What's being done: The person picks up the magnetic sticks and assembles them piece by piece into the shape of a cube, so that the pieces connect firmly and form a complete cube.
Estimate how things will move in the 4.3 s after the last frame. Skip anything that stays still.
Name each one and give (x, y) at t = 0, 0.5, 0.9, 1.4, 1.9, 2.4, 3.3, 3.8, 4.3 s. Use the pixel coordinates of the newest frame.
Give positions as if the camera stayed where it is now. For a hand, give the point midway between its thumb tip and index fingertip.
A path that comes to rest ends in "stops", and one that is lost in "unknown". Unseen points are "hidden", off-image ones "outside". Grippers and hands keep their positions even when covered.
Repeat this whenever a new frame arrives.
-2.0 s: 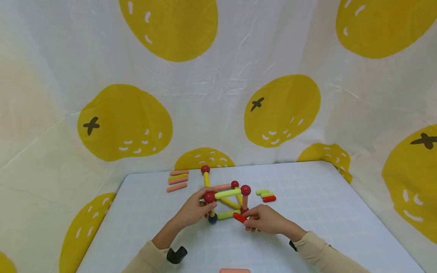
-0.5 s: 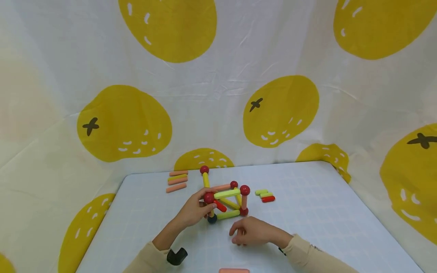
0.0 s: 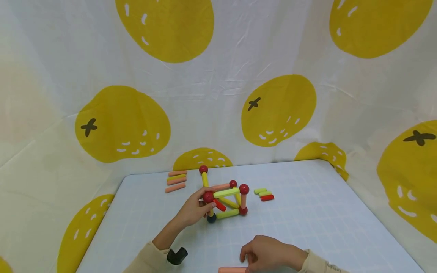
long pink magnetic stick: (233, 269) (228, 266) (234, 224) (235, 217) (242, 235) (239, 221) (250, 230) (241, 220) (234, 213)
right hand: (244, 272) (235, 269) (238, 234) (239, 228) (248, 233) (238, 237) (261, 238) (246, 229) (239, 221)

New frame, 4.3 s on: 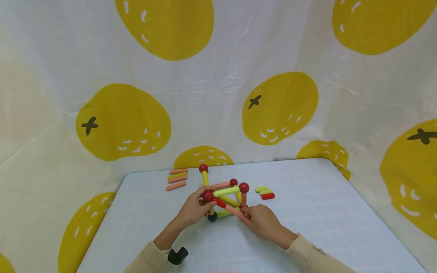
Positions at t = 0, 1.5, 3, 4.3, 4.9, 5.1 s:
long pink magnetic stick: (227, 272) (227, 272) (227, 272) (223, 242) (227, 204) (227, 203)
left hand: (215, 198) (208, 217) (198, 192) (215, 206) stops
right hand: (239, 220) (243, 219) (235, 261) (227, 248) (233, 212) (233, 207)

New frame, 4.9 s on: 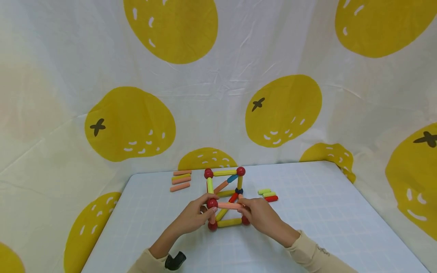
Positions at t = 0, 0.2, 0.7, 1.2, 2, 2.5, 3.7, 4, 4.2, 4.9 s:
magnetic stick and ball cube frame: (226, 197) (226, 197) (226, 197) (226, 197) (208, 200) (209, 200) (210, 199) (209, 198) (209, 198) (211, 195)
long pink magnetic stick: (230, 206) (230, 204) (231, 200) (229, 200) (211, 204) (213, 205) (213, 205) (212, 204) (213, 203) (215, 199)
red magnetic ball: hidden hidden hidden hidden (207, 170) (207, 170) (210, 170) (216, 169) (223, 166) (238, 184)
left hand: (218, 207) (218, 207) (223, 207) (221, 208) (202, 212) (204, 212) (204, 211) (204, 211) (204, 210) (206, 205)
right hand: (236, 213) (236, 208) (238, 203) (244, 223) (235, 201) (227, 172) (209, 175) (214, 171) (222, 169) (238, 186)

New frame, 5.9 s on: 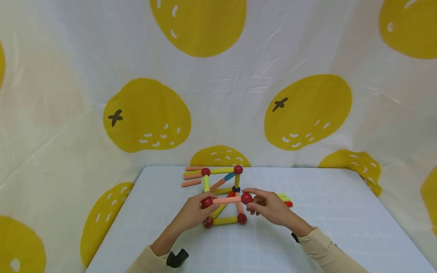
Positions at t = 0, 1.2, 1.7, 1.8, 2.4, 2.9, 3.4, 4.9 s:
magnetic stick and ball cube frame: (223, 196) (223, 196) (223, 196) (223, 196) (223, 197) (224, 196) (224, 196) (231, 191)
long pink magnetic stick: (227, 200) (225, 201) (225, 201) (225, 200) (226, 201) (226, 199) (226, 200) (240, 191)
long pink magnetic stick: hidden outside (247, 224) (247, 223) (247, 215) (243, 209) (243, 210) (257, 200)
short red magnetic stick: (288, 204) (288, 204) (288, 204) (288, 204) (288, 204) (288, 204) (288, 204) (247, 216)
left hand: (218, 206) (216, 206) (216, 206) (216, 206) (217, 206) (218, 205) (217, 204) (218, 219)
right hand: (245, 201) outside (246, 234) (246, 233) (245, 223) (241, 218) (245, 216) (247, 222)

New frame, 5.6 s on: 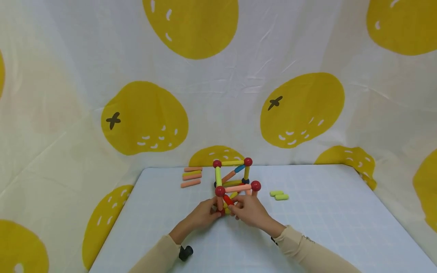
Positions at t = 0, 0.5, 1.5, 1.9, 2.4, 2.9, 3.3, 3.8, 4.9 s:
bunch of pink and yellow sticks: (192, 177) (192, 177) (192, 177) (195, 175) (195, 178) (194, 201) (204, 228) (246, 259) (245, 264)
long pink magnetic stick: (193, 168) (193, 168) (193, 168) (197, 168) (197, 172) (196, 193) (208, 219) (250, 247) (249, 248)
left hand: (222, 213) (222, 212) (194, 184) (194, 176) (192, 182) (192, 207) (204, 236) (246, 265) (229, 194)
right hand: (228, 210) (229, 207) (254, 190) stops

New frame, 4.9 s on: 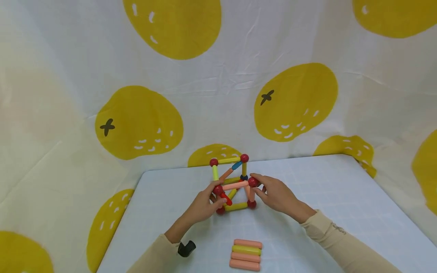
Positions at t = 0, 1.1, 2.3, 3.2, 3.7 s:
long pink magnetic stick: (248, 243) (241, 221) (258, 231) (248, 212) (240, 205)
right hand: (252, 186) (246, 231) (253, 224) (252, 221) (244, 213)

